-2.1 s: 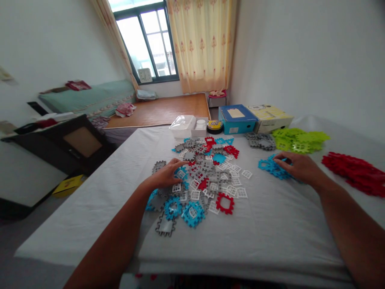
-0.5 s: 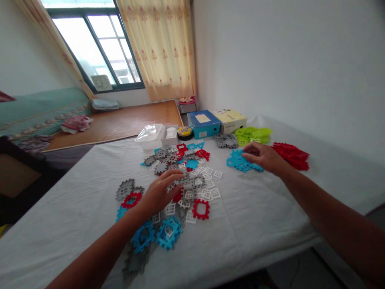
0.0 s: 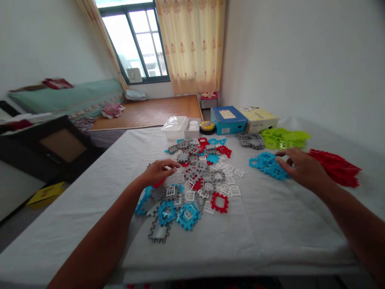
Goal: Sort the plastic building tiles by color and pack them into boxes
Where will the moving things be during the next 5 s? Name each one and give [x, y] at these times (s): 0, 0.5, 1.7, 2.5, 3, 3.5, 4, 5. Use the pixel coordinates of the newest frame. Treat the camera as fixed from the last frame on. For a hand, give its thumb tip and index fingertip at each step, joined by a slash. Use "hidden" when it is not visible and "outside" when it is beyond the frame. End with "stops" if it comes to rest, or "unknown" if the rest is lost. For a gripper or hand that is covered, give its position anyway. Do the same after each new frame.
blue pentagon tile: [188, 215] [186, 217] [194, 174] [220, 159] [280, 168] hidden hidden hidden
blue pentagon frame tile: [166, 212] [169, 205] [178, 164] [175, 162] [178, 160] [209, 157] [261, 150] hidden
left hand: [177, 170]/[180, 168] [183, 191]/[191, 184] [175, 172]/[181, 165] [170, 169]/[172, 166] [169, 163]/[170, 160] [206, 164]/[208, 161] [190, 159]/[193, 157] [178, 162]/[179, 163]
right hand: [276, 159]/[276, 156] [196, 231]/[185, 230] [200, 167]/[196, 164] [223, 153]/[226, 157] [286, 163]/[287, 161] [222, 160]/[218, 153] [266, 147]/[262, 145] [249, 154]/[244, 153]

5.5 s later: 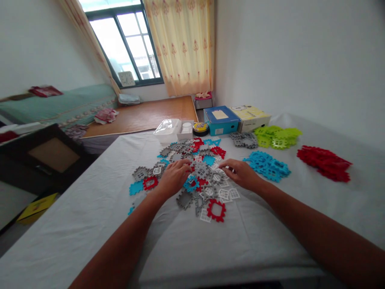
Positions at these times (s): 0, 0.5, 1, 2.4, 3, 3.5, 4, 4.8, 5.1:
red square frame tile: [217, 210] [217, 210] [217, 210] [217, 210] [217, 210] [217, 210] [217, 210] [217, 199] [207, 179]
blue square frame tile: [191, 184] [192, 174] [243, 157] hidden hidden hidden hidden hidden hidden
blue openwork tile: hidden hidden hidden [187, 165] [217, 177] [259, 154] hidden hidden hidden
solid blue square tile: [137, 188] [137, 188] [137, 188] [137, 188] [137, 188] [136, 188] [136, 188] [143, 181] [143, 181]
left hand: [190, 173]/[192, 173] [194, 182]/[200, 164] [195, 176]/[199, 164] [184, 172]/[190, 157] [209, 189]/[216, 175] [164, 169]/[167, 164] [131, 215]/[142, 186] [214, 208]/[221, 196] [187, 167]/[191, 167]
right hand: [224, 170]/[219, 169] [219, 172]/[215, 170] [244, 155]/[241, 152] [237, 159]/[233, 159] [220, 172]/[217, 168] [263, 150]/[263, 149] [255, 150]/[254, 149] [233, 166]/[230, 165] [233, 166]/[230, 166]

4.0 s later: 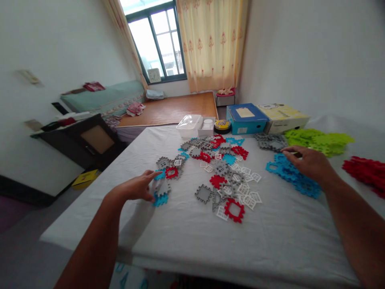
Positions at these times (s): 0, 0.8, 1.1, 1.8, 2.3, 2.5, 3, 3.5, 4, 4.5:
red square frame tile: [234, 210] [235, 198] [226, 176] stops
left hand: [154, 196]/[164, 173] [231, 206]/[240, 196] [206, 162]/[210, 162] [203, 169]/[205, 164] [203, 168]/[206, 165] [202, 167]/[205, 164] [201, 161]/[202, 161] [229, 182]/[229, 181] [222, 181]/[228, 182] [221, 182]/[228, 182]
right hand: [285, 154]/[283, 153] [255, 167]/[252, 167] [255, 167]/[252, 167] [254, 169]/[250, 169] [251, 175]/[248, 172] [246, 179]/[242, 173] [248, 175]/[242, 172] [236, 182]/[235, 180] [254, 169]/[251, 170] [250, 170]/[247, 171]

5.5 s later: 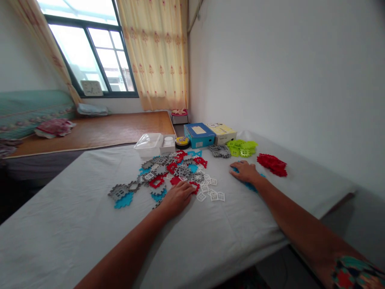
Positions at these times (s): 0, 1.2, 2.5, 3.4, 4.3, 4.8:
white window tile: hidden hidden hidden [178, 166] [211, 156] hidden
left hand: [191, 196]/[197, 193] [190, 213]/[194, 211] [134, 170]/[137, 171] [168, 192]/[171, 182] [165, 188]/[166, 173] [174, 192]/[175, 172]
right hand: [230, 172]/[231, 166] [194, 150]/[193, 151] [203, 165]/[198, 165] [182, 172]/[179, 169] [211, 149]/[212, 151] [172, 181]/[171, 181]

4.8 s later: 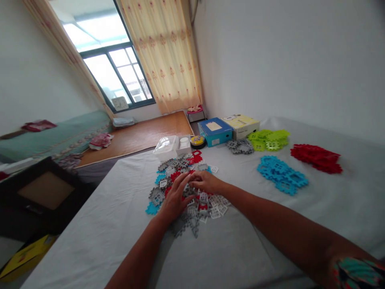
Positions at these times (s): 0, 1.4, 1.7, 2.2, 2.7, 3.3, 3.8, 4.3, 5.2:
white window tile: hidden [227, 166] [230, 167] [235, 167] stops
white window tile: hidden hidden hidden [209, 170] [226, 157] [235, 162] stops
red open frame tile: [211, 187] [211, 187] [211, 187] [211, 187] [211, 187] [211, 187] [197, 180] [193, 182] [193, 182]
left hand: [192, 195]/[190, 176] [180, 188]/[183, 182] [181, 188]/[185, 183] [181, 188]/[185, 184] stops
right hand: [188, 184]/[188, 184] [227, 166]/[228, 165] [214, 169]/[210, 165] [211, 176]/[207, 173] [222, 161]/[220, 161] [207, 178]/[208, 178] [203, 176]/[203, 175] [209, 192]/[205, 185] [209, 182]/[209, 178]

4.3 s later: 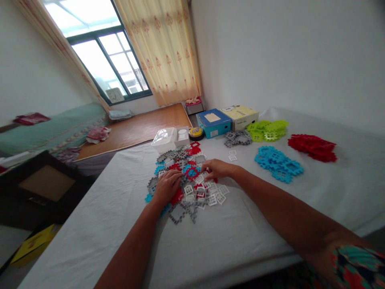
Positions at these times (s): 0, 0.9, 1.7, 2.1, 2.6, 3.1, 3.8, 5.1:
white window tile: [205, 174] [205, 169] [225, 150] [227, 154] [227, 154] [227, 154] [227, 154] hidden
left hand: [180, 179]/[184, 176] [179, 179]/[183, 176] [181, 179]/[185, 175] [191, 188]/[195, 184] [148, 174]/[149, 173] [150, 171]/[156, 170] [147, 179]/[148, 176] [147, 180]/[149, 176]
right hand: [206, 182]/[202, 175] [206, 172]/[206, 169] [222, 150]/[222, 152] [203, 169]/[203, 169] [201, 175]/[199, 173] [196, 179]/[195, 173] [203, 177]/[200, 172] [212, 183]/[207, 178]

